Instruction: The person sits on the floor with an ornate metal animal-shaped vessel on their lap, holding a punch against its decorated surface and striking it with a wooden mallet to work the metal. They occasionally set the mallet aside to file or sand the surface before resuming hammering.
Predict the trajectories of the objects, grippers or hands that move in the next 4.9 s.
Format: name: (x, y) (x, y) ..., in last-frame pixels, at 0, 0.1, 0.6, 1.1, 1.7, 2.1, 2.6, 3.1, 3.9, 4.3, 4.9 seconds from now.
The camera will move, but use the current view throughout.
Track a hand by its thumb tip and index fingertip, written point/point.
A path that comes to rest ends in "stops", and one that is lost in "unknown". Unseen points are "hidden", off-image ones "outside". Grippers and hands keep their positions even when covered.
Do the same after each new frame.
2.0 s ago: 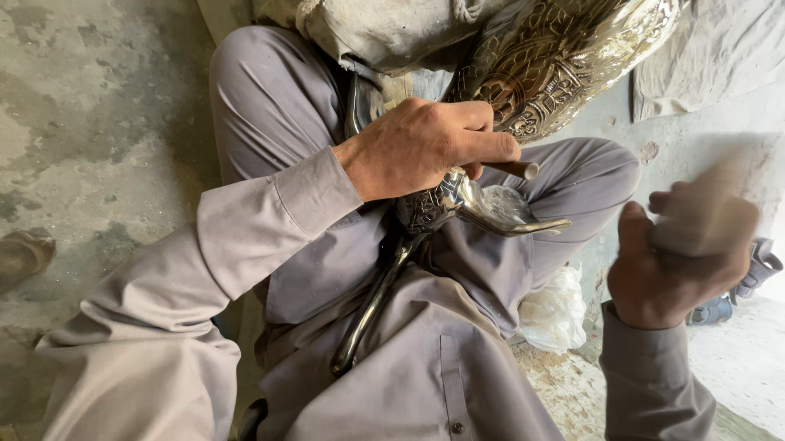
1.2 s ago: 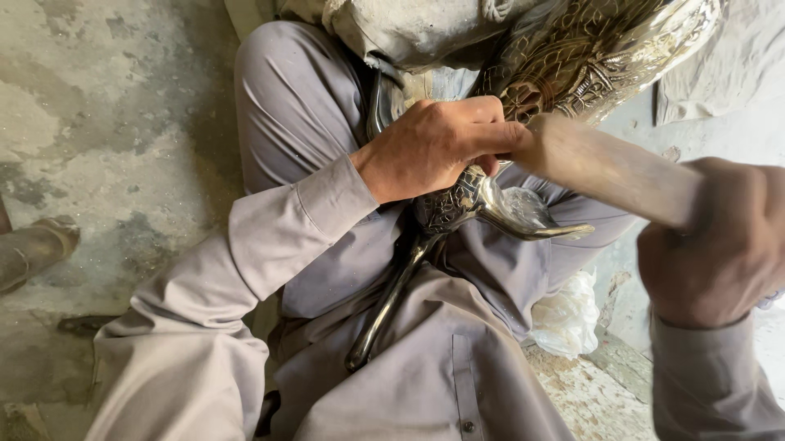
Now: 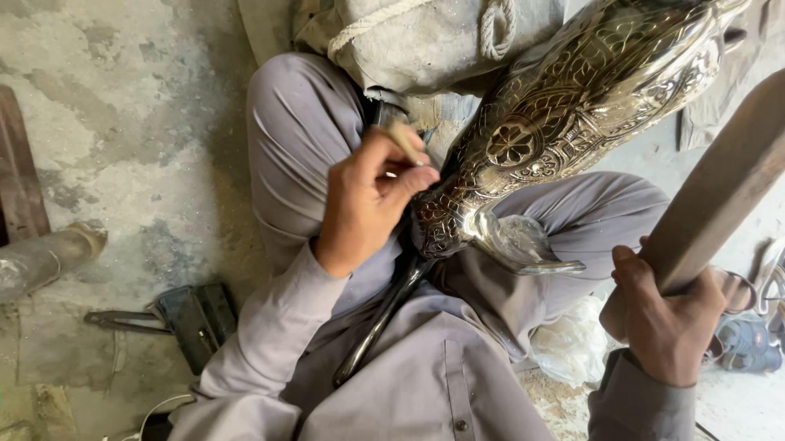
small metal punch chisel: (407, 147) (442, 158) (482, 166) (476, 168) (420, 163) (405, 165) (587, 102) (599, 115) (508, 169) (557, 199) (679, 143)
flat wooden mallet: (709, 196) (724, 194) outside (584, 142) outside (697, 260) (754, 170) (741, 182) stops
rectangular sharpening stone: hidden hidden hidden hidden hidden hidden hidden hidden (698, 233) (652, 137) (647, 160)
engraved metal animal figure: (564, 110) (564, 110) (564, 110) (564, 110) (564, 110) (564, 110) (651, 62) (618, 72) (618, 72) (618, 72) (666, 28)
left hand: (435, 170)/(416, 160) (466, 182)/(447, 167) (483, 191)/(483, 149) (480, 189)/(472, 161) (434, 183)/(422, 163) (430, 186)/(417, 160) (609, 129)/(607, 82) (611, 124)/(624, 78) (488, 177)/(503, 147) (526, 202)/(559, 170) (673, 151)/(703, 117)
right hand: (628, 251)/(643, 246) (636, 254)/(657, 249) (643, 189)/(727, 120) (630, 181)/(639, 156) (654, 244)/(705, 223) (555, 275)/(624, 272) (555, 237)/(614, 183) (555, 244)/(603, 230) (669, 224)/(723, 216) (588, 157)/(735, 100) (589, 174)/(686, 152)

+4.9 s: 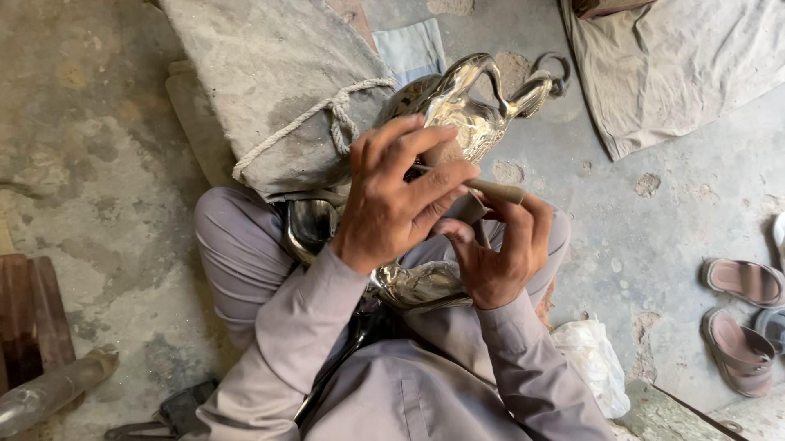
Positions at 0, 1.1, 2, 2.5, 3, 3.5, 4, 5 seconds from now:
small metal punch chisel: (478, 186) (491, 249) (492, 263) (499, 258) (503, 231) (502, 233) (502, 239) (505, 247)
rectangular sharpening stone: (461, 205) (475, 212) (477, 206) (479, 202) (476, 208) stops
engraved metal animal figure: (429, 116) (434, 121) (440, 119) (430, 118) (406, 141) (389, 146) stops
left hand: (470, 194)/(475, 167) (499, 189)/(493, 166) (495, 180)/(489, 177) (491, 161)/(487, 165) (497, 169)/(492, 156) (511, 169)/(494, 158) stops
right hand: (434, 223)/(493, 190) (504, 273)/(499, 243) (509, 286)/(501, 257) (496, 263)/(508, 247) (503, 242)/(506, 224) (504, 246)/(507, 231) (505, 249)/(510, 238) (507, 249)/(513, 242)

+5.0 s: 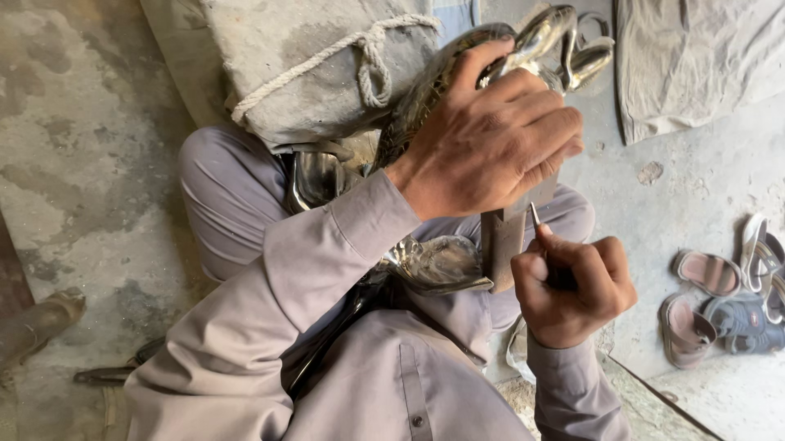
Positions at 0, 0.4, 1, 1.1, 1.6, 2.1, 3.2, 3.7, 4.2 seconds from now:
small metal punch chisel: (540, 233) (542, 228) (553, 228) (556, 213) (559, 212) (560, 216) (568, 204) (552, 225) (542, 243)
right hand: (541, 235)/(550, 228) (547, 239)/(556, 228) (557, 229)/(565, 228) (555, 229)/(566, 225) (559, 225)/(570, 223) (565, 229)/(568, 226) (565, 221)/(573, 218) (546, 229)/(565, 220) (536, 248)/(550, 228)

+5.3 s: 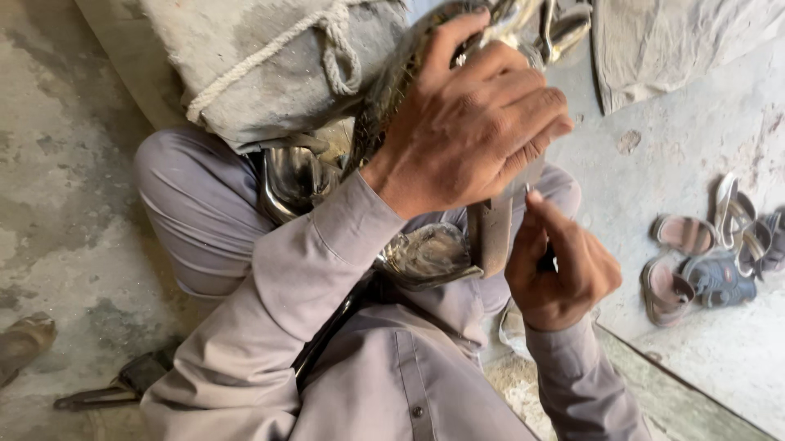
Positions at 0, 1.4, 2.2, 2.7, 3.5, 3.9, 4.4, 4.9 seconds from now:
small metal punch chisel: (531, 200) (527, 194) (510, 208) (511, 189) (512, 222) (512, 214) (511, 203) (508, 193)
rectangular sharpening stone: (518, 178) (524, 168) (522, 175) (525, 163) (521, 173) stops
right hand: (549, 200)/(540, 184) (534, 201)/(526, 193) (523, 206)/(518, 193) (526, 196)/(518, 179) (511, 229)/(521, 204) (516, 230)/(518, 209) (521, 211)/(520, 196) (524, 202)/(519, 184)

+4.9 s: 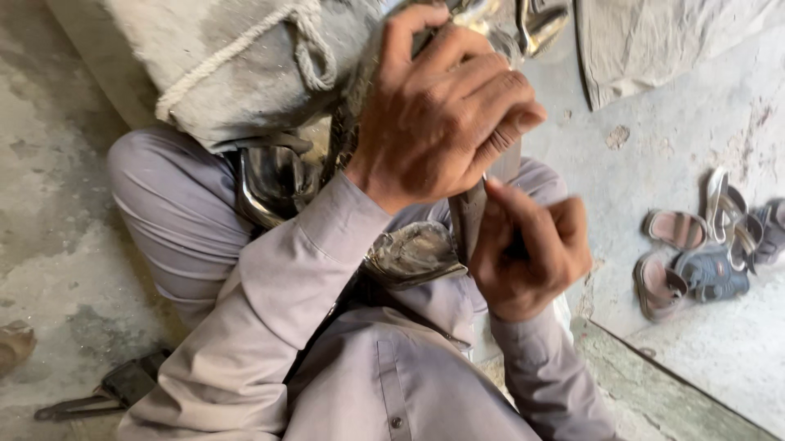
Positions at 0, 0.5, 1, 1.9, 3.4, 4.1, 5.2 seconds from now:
small metal punch chisel: (489, 187) (490, 189) (489, 205) (492, 195) (523, 223) (477, 265) (319, 410)
rectangular sharpening stone: (503, 163) (505, 161) (505, 165) (507, 162) (513, 158) (106, 225) (136, 304)
engraved metal animal figure: (363, 86) (363, 94) (366, 86) (363, 97) (366, 108) (391, 124) (391, 124)
left hand: (530, 120)/(510, 101) (535, 106)/(514, 91) (538, 101)/(516, 89) (543, 97)/(520, 83) (550, 94)/(533, 74) outside/(60, 192) (314, 418)/(302, 410)
right hand: (507, 196)/(500, 178) (505, 201)/(499, 186) (506, 201)/(504, 189) (509, 200)/(504, 188) (512, 196)/(504, 185) (489, 262)/(488, 234) (399, 358)/(404, 334)

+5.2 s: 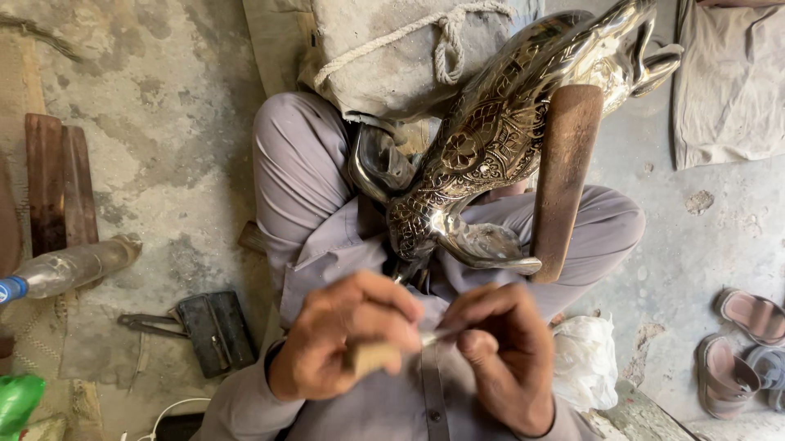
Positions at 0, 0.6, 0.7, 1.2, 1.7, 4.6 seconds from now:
small metal punch chisel: (399, 349) (372, 168) (379, 160) (440, 169) (457, 174) (169, 274)
flat wooden mallet: (564, 181) (583, 172) (608, 170) (659, 177) (617, 152) (637, 196)
left hand: (400, 349)/(392, 337) (393, 184)/(380, 162) (404, 180)/(388, 155) (456, 192)/(449, 156) (461, 197)/(461, 158) (148, 267)/(164, 256)
right hand: (474, 327)/(480, 309) (549, 238)/(566, 213) (576, 232)/(614, 208) (606, 259)/(672, 210) (669, 226)/(668, 148) (630, 255)/(639, 244)

